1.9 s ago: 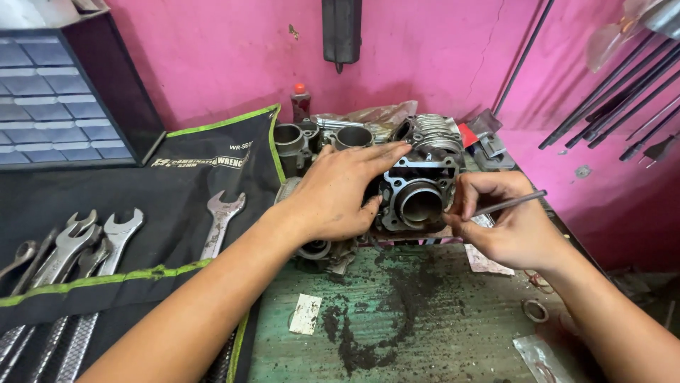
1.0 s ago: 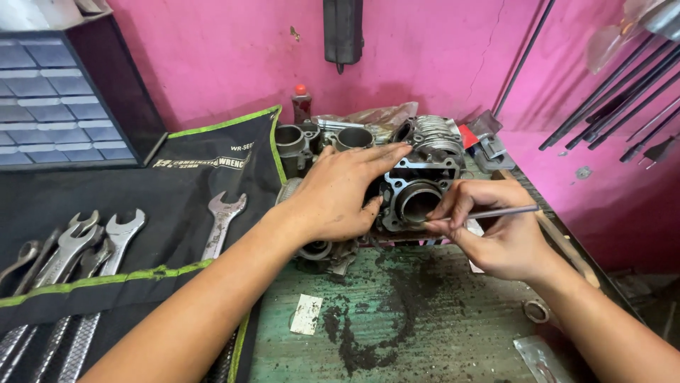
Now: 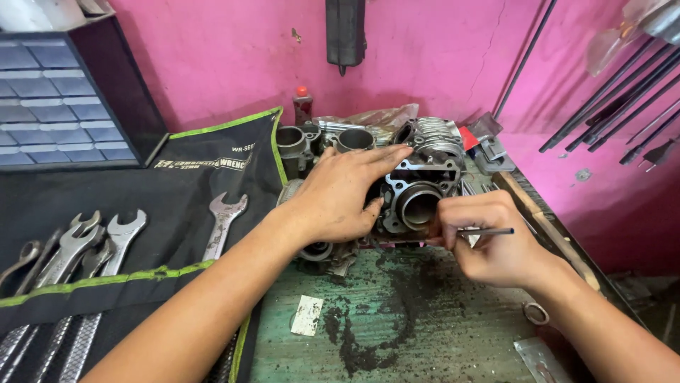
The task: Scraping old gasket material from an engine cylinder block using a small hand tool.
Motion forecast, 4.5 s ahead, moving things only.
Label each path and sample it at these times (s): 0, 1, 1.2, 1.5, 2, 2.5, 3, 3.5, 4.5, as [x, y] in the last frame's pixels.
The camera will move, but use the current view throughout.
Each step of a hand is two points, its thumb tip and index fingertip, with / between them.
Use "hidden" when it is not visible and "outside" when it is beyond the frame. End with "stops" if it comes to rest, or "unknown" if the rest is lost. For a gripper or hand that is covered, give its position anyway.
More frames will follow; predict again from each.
thin metal scraper tool: [470, 232] [456, 237] [448, 247] [443, 259] [442, 250] [441, 251] [440, 256] [434, 264] [433, 261]
right hand: [429, 235]/[454, 254] [428, 228]/[433, 248] [425, 228]/[432, 253] [432, 243]/[420, 255] [420, 237]/[424, 254] [426, 242]/[423, 260] [427, 249]/[424, 265] [434, 257]/[414, 265] [422, 251]/[420, 269]

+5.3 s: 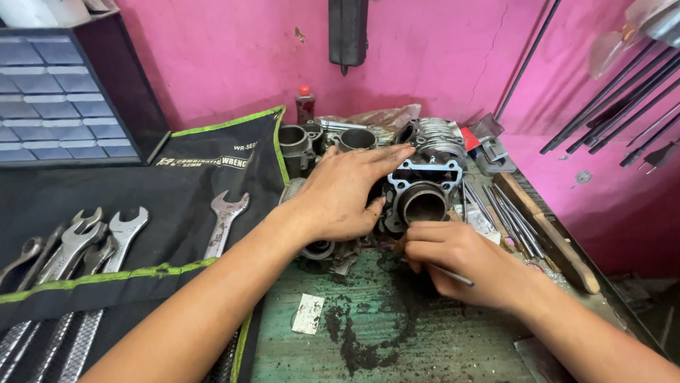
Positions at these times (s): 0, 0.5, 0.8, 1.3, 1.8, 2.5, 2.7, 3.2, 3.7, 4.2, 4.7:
thin metal scraper tool: [436, 267] [436, 269] [436, 267] [433, 250] [442, 250] [451, 245] [450, 235] [453, 223] [442, 261] [450, 246] [446, 229]
right hand: [426, 255]/[424, 273] [439, 268]/[425, 275] [436, 261]/[424, 269] [415, 249]/[414, 258] [416, 238]/[422, 257] [415, 238]/[431, 255] [413, 230]/[430, 245] [415, 222]/[433, 234] [423, 247]/[426, 264] [430, 229]/[424, 252] [431, 215]/[425, 240]

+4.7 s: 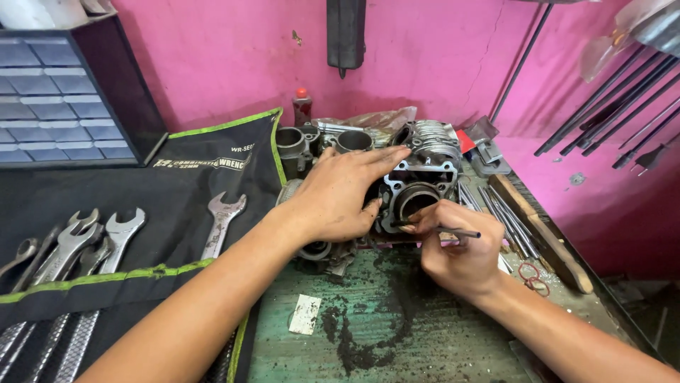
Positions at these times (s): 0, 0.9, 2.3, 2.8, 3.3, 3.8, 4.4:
thin metal scraper tool: [441, 229] [437, 256] [433, 256] [421, 254] [415, 252] [410, 262] [413, 267]
right hand: [426, 215]/[420, 239] [420, 243]/[422, 257] [418, 243]/[424, 258] [417, 241]/[407, 246] [410, 249]/[404, 256] [396, 254]/[390, 252] [401, 263]/[396, 264]

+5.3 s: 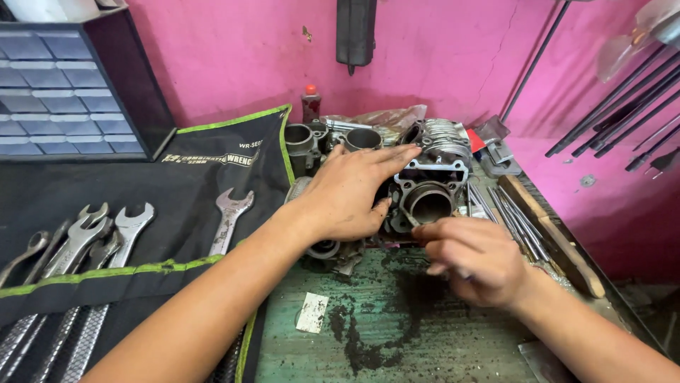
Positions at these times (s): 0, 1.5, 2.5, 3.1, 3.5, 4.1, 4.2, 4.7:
thin metal scraper tool: [436, 245] [440, 251] [452, 229] [455, 223] [450, 230] [454, 201] [448, 196] [412, 200]
right hand: [425, 267]/[427, 258] [423, 248]/[422, 254] [445, 240]/[435, 239] [438, 227]/[432, 224] [431, 231]/[425, 229] [439, 198]/[434, 206] [434, 194]/[429, 207] [408, 196]/[406, 208]

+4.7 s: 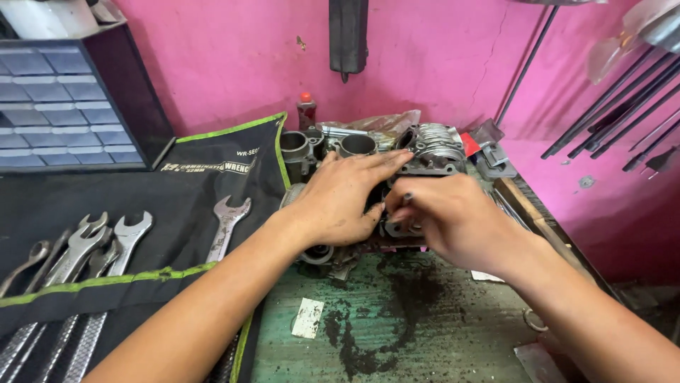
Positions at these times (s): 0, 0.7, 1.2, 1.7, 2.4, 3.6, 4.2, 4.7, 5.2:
thin metal scraper tool: [402, 204] [438, 172] [499, 146] [498, 169] [504, 160] [503, 167] [481, 171] [486, 169] [466, 171]
right hand: [397, 201]/[395, 212] [438, 156]/[430, 169] [482, 140]/[486, 151] [489, 163]/[485, 171] [500, 156]/[494, 164] [470, 160]/[489, 169] [445, 173]/[466, 176] [449, 171]/[474, 173] [435, 173]/[456, 174]

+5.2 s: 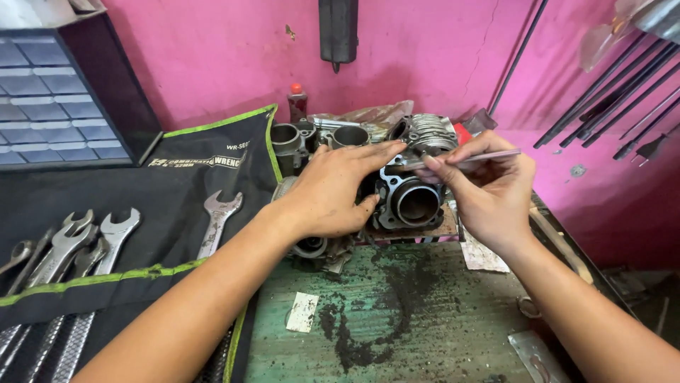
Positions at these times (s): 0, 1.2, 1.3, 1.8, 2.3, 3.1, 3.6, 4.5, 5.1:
thin metal scraper tool: [461, 161] [463, 168] [463, 169] [459, 178] [480, 163] [497, 162] [500, 160] [509, 154] [515, 153]
right hand: [429, 163]/[450, 164] [429, 167]/[450, 175] [425, 171]/[447, 178] [419, 178]/[442, 191] [442, 165]/[466, 173] [458, 166]/[483, 174] [462, 163]/[487, 171] [471, 155]/[495, 164] [474, 149]/[506, 157]

